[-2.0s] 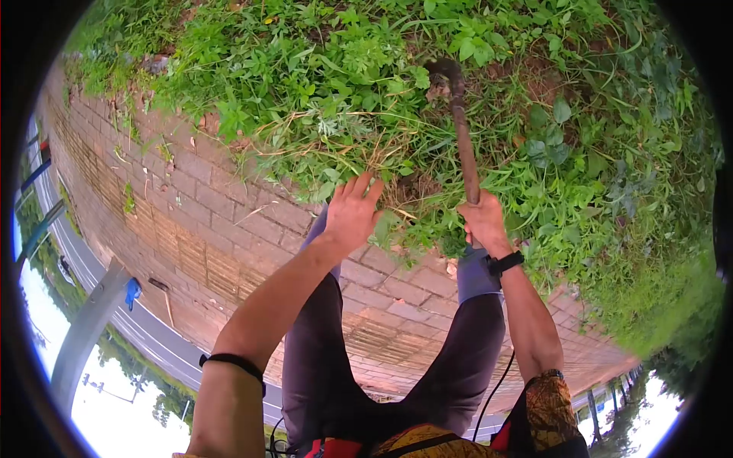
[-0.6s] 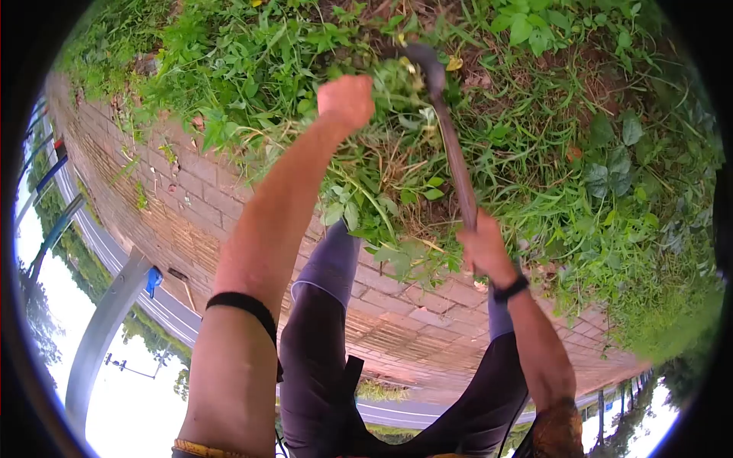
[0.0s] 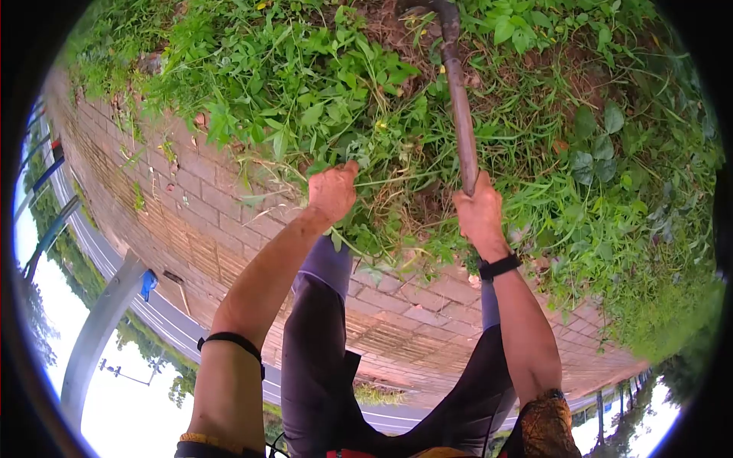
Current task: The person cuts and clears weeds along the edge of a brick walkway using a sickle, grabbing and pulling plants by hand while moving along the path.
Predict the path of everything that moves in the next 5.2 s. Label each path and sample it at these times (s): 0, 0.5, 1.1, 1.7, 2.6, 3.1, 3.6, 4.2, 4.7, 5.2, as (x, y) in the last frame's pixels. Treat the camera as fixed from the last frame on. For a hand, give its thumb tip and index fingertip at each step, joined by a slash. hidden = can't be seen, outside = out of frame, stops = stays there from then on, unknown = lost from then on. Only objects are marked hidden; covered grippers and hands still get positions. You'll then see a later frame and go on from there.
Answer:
sickle with wooden handle: (458, 94) (449, 184) (417, 164) (470, 218) (248, 242) (312, 237) (194, 166) (425, 7) (335, 22) (318, 83)
bunch of leafy weeds: (372, 158) (362, 190) hidden hidden hidden hidden hidden hidden hidden hidden
bunch of leafy weeds: hidden hidden (335, 101) (398, 163) hidden hidden hidden hidden hidden hidden
bunch of leafy weeds: hidden hidden hidden hidden hidden hidden hidden hidden (242, 32) (270, 61)
left hand: (345, 183)/(350, 170) (329, 231)/(335, 220) (377, 137)/(355, 87) (365, 175)/(365, 166) (267, 305)/(253, 275) (263, 286)/(258, 267) (279, 227)/(268, 206) (244, 143)/(233, 120) (272, 65)/(274, 21) (262, 80)/(264, 69)
right hand: (459, 200)/(469, 193) (457, 280)/(465, 271) (456, 251)/(462, 243) (484, 315)/(493, 308) (276, 311)/(282, 324) (300, 300)/(303, 322) (281, 307)/(292, 290) (508, 110)/(521, 103) (395, 88)/(411, 75) (345, 135)/(359, 124)

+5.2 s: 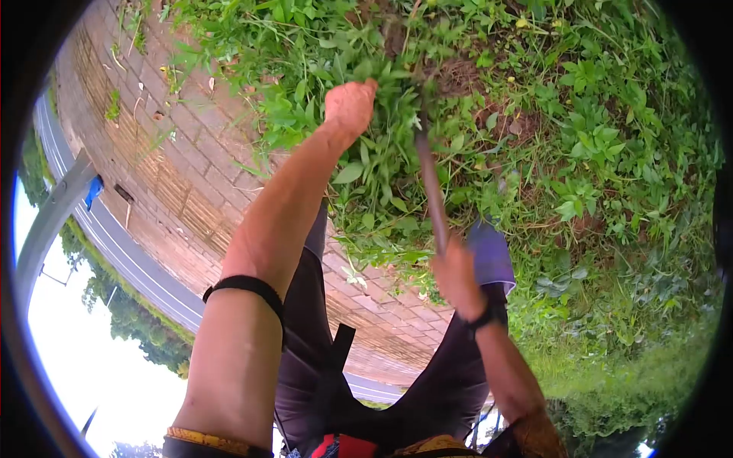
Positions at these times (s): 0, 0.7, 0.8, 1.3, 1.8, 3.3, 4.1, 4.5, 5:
sickle with wooden handle: (428, 172) (385, 78) (423, 156) (591, 275) (566, 210) (575, 326) (580, 344) (590, 336) (591, 357)
bunch of leafy weeds: (384, 97) (335, 118) (343, 110) (384, 143) hidden hidden hidden hidden hidden
left hand: (361, 107)/(366, 93) (340, 150)/(339, 145) (340, 157)/(340, 152) (369, 213)/(387, 181) (419, 259)/(430, 239) (447, 339)/(454, 327) (583, 377)/(590, 366) (600, 343)/(603, 330) (654, 307)/(659, 294)
right hand: (439, 252)/(450, 244) (425, 176)/(431, 168) (443, 252)/(452, 242) (519, 349)/(522, 350) (533, 305)/(536, 296) (533, 360)/(535, 361) (543, 382)/(538, 380) (553, 379)/(549, 378) (553, 396)/(544, 392)

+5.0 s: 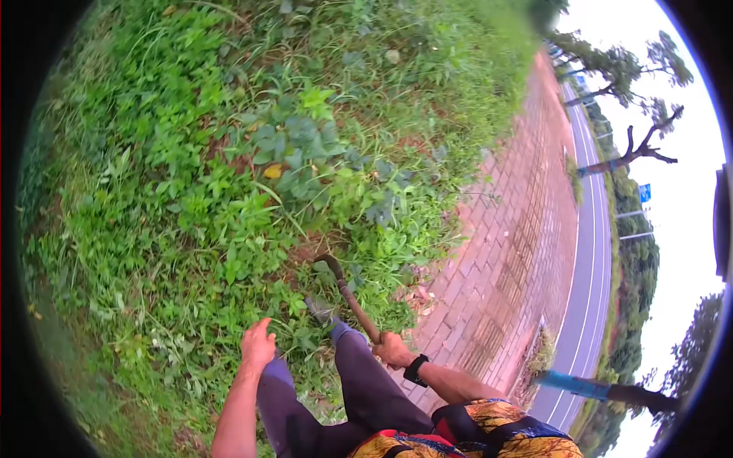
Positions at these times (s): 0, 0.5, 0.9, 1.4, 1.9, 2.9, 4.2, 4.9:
sickle with wooden handle: (352, 302) (341, 267) (313, 228) (293, 266) (302, 256) (292, 282) (289, 315) (275, 321)
bunch of long-stemmed weeds: hidden hidden (250, 247) (250, 247) (265, 239) (244, 332) (230, 284) (216, 306)
left hand: (273, 336)/(268, 319) (263, 294)/(258, 276) (275, 276)/(274, 256) (269, 261)/(257, 237) (265, 255)/(265, 253) (260, 365)/(260, 358) (241, 301)/(241, 295) (235, 321)/(236, 314)
right hand: (375, 349)/(380, 348) (373, 306)/(376, 302) (331, 270)/(336, 268) (329, 299)/(332, 295) (330, 298)/(334, 293) (326, 321)/(330, 318) (318, 344)/(322, 341) (303, 353)/(306, 350)

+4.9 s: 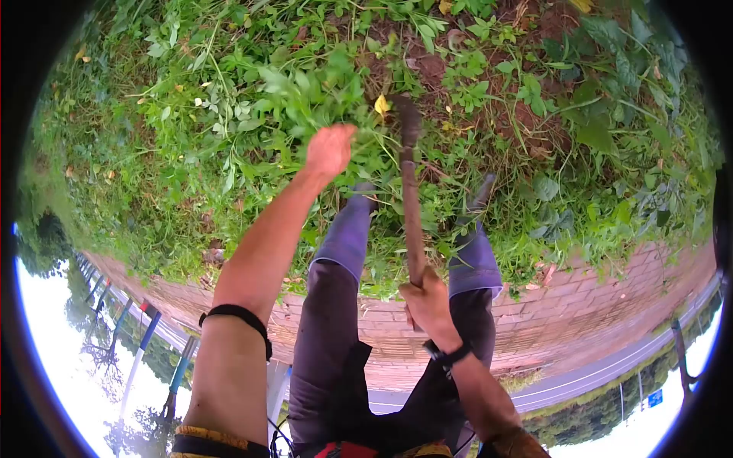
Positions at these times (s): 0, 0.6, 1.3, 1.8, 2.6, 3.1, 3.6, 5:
sickle with wooden handle: (410, 192) (368, 205) (338, 138) (476, 241) (527, 385) (554, 417) hidden (547, 402)
bunch of long-stemmed weeds: (321, 105) (285, 138) (248, 164) (245, 215) (233, 335) hidden hidden hidden
left hand: (344, 136)/(354, 127) (281, 179)/(289, 165) (242, 201)/(244, 193) (241, 244)/(243, 234) (234, 297)/(224, 274) (269, 393)/(273, 384) unknown
right hand: (406, 281)/(413, 278) (383, 294)/(393, 292) (391, 233)/(398, 224) (474, 359)/(485, 354) outside (510, 442)/(510, 446) unknown

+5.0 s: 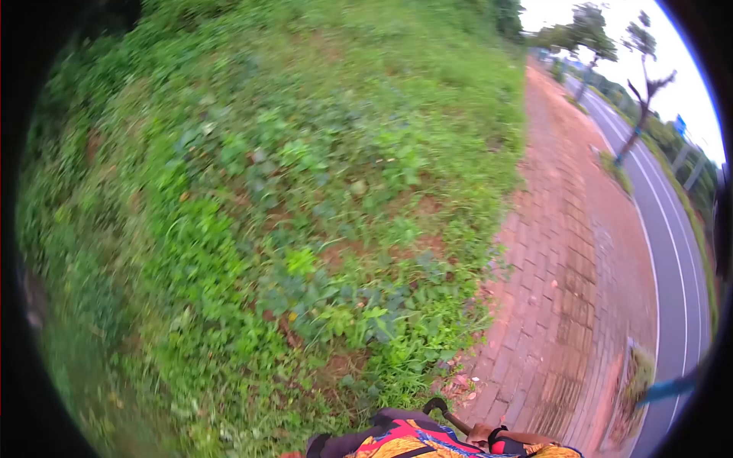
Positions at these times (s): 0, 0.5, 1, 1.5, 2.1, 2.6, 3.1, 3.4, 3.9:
sickle with wooden handle: (450, 418) hidden hidden hidden hidden (346, 400) (381, 416) (386, 434) (367, 428)
left hand: (299, 446)/(300, 446) outside outside outside outside unknown
right hand: (468, 441)/(472, 442) (407, 392)/(412, 391) (335, 431)/(337, 428) (343, 443)/(344, 439) (332, 453)/(331, 450) (381, 396)/(383, 393) (415, 428)/(418, 426) (404, 445)/(413, 444) (394, 449)/(401, 450)

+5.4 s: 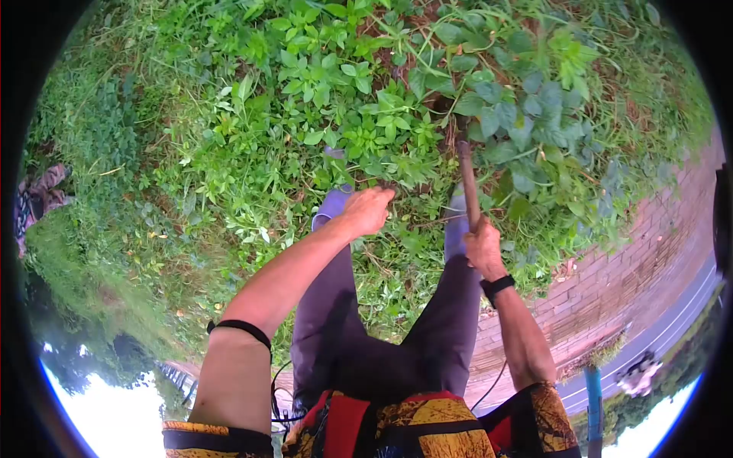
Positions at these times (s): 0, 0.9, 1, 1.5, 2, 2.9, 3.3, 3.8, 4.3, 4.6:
sickle with wooden handle: (466, 172) (426, 156) (428, 157) (424, 134) (401, 229) (433, 135) (410, 232) (380, 166) (352, 124) (434, 202)
bunch of broad-leaved weeds: hidden (373, 108) (373, 108) (357, 131) (359, 183) (385, 177) (371, 188) (364, 169) (351, 168) (340, 163)
left hand: (384, 213)/(391, 194) (395, 135)/(413, 109) (393, 133)/(410, 104) (376, 135)/(378, 131) (346, 204)/(349, 199) (354, 178)/(365, 169) (331, 186)/(342, 176) (333, 174)/(345, 164) (323, 182)/(332, 172) (307, 193)/(315, 185)
right hand: (472, 234)/(478, 230) (438, 211)/(444, 208) (435, 220)/(442, 218) (428, 195)/(436, 191) (405, 307)/(417, 303) (446, 203)/(453, 197) (419, 291)/(428, 289) (403, 231)/(409, 224) (389, 194)/(395, 184) (438, 286)/(449, 281)

